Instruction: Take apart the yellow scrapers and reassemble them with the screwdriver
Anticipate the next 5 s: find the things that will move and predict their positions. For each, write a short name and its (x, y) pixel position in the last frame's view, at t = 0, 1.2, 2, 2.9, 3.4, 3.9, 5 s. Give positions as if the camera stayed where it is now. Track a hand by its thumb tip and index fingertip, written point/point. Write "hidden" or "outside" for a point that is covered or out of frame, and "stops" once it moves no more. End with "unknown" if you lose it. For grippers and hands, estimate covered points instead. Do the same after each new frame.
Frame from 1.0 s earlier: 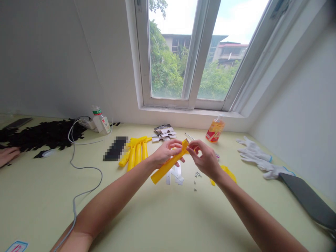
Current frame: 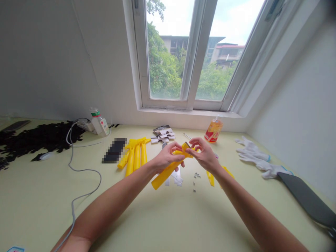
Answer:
yellow scraper with blade: (171, 167) (167, 160) (164, 157) (164, 156) stops
purple-handled screwdriver: (188, 137) (203, 143) (211, 136) (207, 135) (204, 134) (206, 131) hidden
left hand: (188, 157)/(183, 151) (178, 145)/(173, 142) (174, 141)/(168, 138) (173, 140)/(167, 138) (171, 137)/(164, 136) (171, 136)/(164, 134) (171, 135)/(165, 134)
right hand: (186, 148)/(190, 143) (208, 148)/(212, 148) (226, 134)/(230, 136) unknown

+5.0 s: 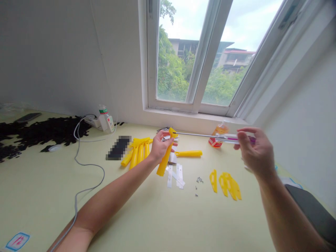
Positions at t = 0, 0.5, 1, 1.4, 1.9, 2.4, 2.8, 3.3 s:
yellow scraper with blade: (166, 155) (166, 155) (166, 154) (164, 154) (165, 154) (163, 154) (157, 142) (156, 143)
purple-handled screwdriver: hidden (216, 136) (213, 136) (211, 136) (213, 138) (212, 136) (223, 128) (206, 145)
left hand: (177, 137)/(170, 135) (177, 137)/(170, 136) (176, 138)/(170, 136) (175, 137)/(170, 135) (175, 137)/(170, 136) (174, 136)/(168, 135) (163, 128)/(159, 125) (163, 128)/(163, 125)

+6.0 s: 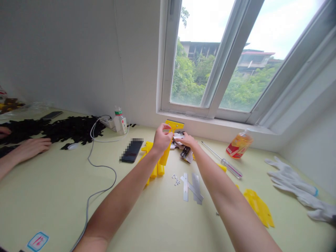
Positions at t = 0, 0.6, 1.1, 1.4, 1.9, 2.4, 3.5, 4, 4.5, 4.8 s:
yellow scraper with blade: (167, 146) (162, 137) (171, 135) (178, 136) (199, 149) (211, 162) (204, 152) (192, 151) (207, 163) (216, 169)
black and white cardboard sleeve: (179, 135) (182, 134) (185, 153) (188, 152) (197, 147) (201, 144) (188, 141) (175, 139) (189, 146) (198, 153)
yellow scraper with cardboard sleeve: (195, 158) (195, 158) (195, 158) (195, 158) (195, 158) (195, 158) (195, 158) (203, 158) (210, 153) (217, 154)
left hand: (174, 133)/(171, 129) (163, 127)/(158, 124) (167, 124)/(160, 127) (174, 126)/(165, 129) (194, 145)/(193, 144) (186, 133)/(188, 138) (188, 140)/(189, 139) (175, 139)/(172, 128) (191, 146)/(191, 144) (202, 149)/(199, 148)
right hand: (175, 138)/(184, 133) (179, 140)/(188, 126) (184, 169)/(196, 143) (185, 169)/(199, 144) (188, 163)/(209, 140) (200, 159)/(222, 135) (199, 157)/(206, 136) (208, 164)/(209, 163) (213, 161)/(215, 159) (219, 161)/(221, 159)

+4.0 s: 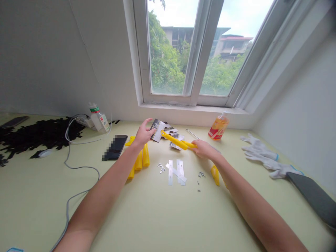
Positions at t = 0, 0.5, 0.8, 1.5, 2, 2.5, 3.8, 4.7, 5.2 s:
yellow scraper with blade: (172, 139) (187, 148) (196, 152) (198, 154) (199, 145) (202, 147) (202, 147) (194, 145) (202, 148)
black and white cardboard sleeve: (157, 130) (171, 136) (181, 140) (186, 141) hidden hidden hidden hidden (179, 138)
yellow scraper with cardboard sleeve: (188, 145) (196, 139) (203, 139) (205, 134) (207, 134) (203, 136) (199, 139) (197, 139) (203, 143)
left hand: (157, 130)/(153, 120) (173, 134)/(173, 133) (185, 136)/(183, 136) (189, 141)/(186, 138) (186, 137)/(182, 138) (197, 139)/(199, 130) (190, 141)/(190, 137) (186, 138)/(187, 134) (193, 142)/(194, 138)
right hand: (191, 149)/(192, 148) (196, 146)/(198, 144) (201, 145)/(203, 143) (203, 138)/(206, 138) (203, 138)/(205, 137) (199, 139)/(203, 139) (198, 142)/(197, 139) (196, 144)/(198, 142) (203, 146)/(204, 144)

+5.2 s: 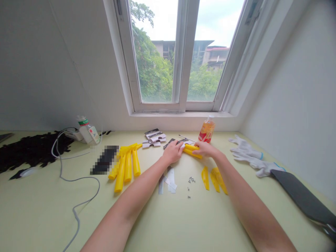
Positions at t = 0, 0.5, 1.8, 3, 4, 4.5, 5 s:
yellow scraper with blade: (191, 153) (187, 151) (180, 148) (189, 151) stops
black and white cardboard sleeve: (169, 144) hidden (167, 146) (175, 148) (173, 148) stops
yellow scraper with cardboard sleeve: (191, 148) (188, 142) (180, 141) (188, 144) (188, 145) (186, 145) (182, 144)
left hand: (183, 147)/(184, 143) (178, 143)/(178, 139) (167, 143)/(170, 141) (175, 146)/(177, 145) (177, 138)/(180, 136) outside/(144, 212) (141, 208)/(153, 161)
right hand: (193, 151)/(194, 149) (190, 146)/(192, 143) (184, 144)/(184, 141) (192, 147)/(192, 145) (189, 143)/(190, 141) (188, 142)/(185, 142) (187, 143)/(184, 142)

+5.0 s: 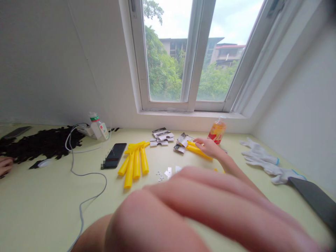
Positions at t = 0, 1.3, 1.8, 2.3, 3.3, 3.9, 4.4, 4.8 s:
yellow scraper handle: (130, 169) (128, 158) (146, 146) (154, 150) (170, 169) (170, 170) (170, 166) (171, 166)
flat metal blade: (169, 174) (169, 174) (169, 183) (169, 180) (192, 151) (191, 158) (184, 143) (183, 141)
left hand: (171, 211)/(176, 161) (144, 138)/(143, 136) (151, 124)/(153, 119) (159, 129)/(163, 124) (190, 150)/(191, 153) (194, 155)/(190, 158) (188, 142)/(184, 146) (188, 142)/(184, 144)
right hand: (197, 143)/(193, 143) (178, 170)/(175, 167) (169, 197)/(163, 170) (170, 179)/(161, 161) (191, 149)/(192, 123) (190, 155)/(186, 128) (187, 153)/(187, 127) (190, 148)/(188, 129)

